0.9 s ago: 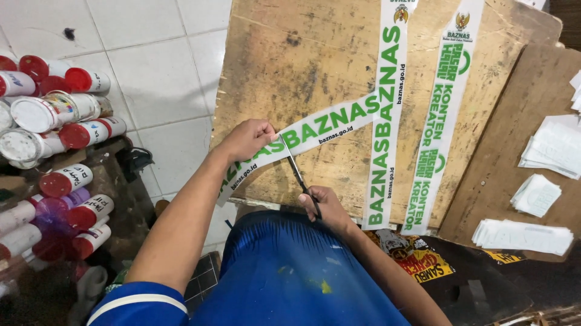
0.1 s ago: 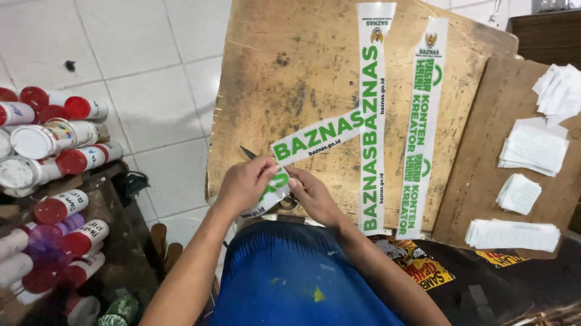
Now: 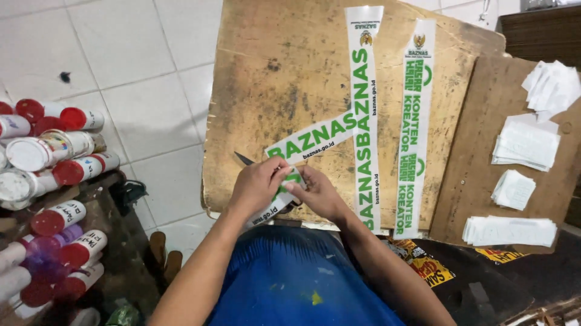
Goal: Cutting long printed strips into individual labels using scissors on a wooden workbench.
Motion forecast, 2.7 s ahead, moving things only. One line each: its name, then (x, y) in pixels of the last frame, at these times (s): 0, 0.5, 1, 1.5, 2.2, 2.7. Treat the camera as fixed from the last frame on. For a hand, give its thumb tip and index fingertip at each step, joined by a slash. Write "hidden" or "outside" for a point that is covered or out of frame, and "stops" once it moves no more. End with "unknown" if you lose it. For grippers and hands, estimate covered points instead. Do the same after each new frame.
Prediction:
white BAZNAS label with green letters: (280, 193) (316, 141) (309, 142) (308, 143) (311, 145) (327, 159)
left hand: (288, 170)/(287, 171) (287, 156)/(283, 150) (275, 153)/(272, 148) (274, 159)/(272, 138) (274, 158)/(274, 135) (325, 187)/(336, 138)
right hand: (285, 184)/(286, 175) (348, 128)/(352, 126) (343, 140)/(339, 115) (346, 139)/(338, 124) (341, 148)/(342, 130) (345, 166)/(337, 148)

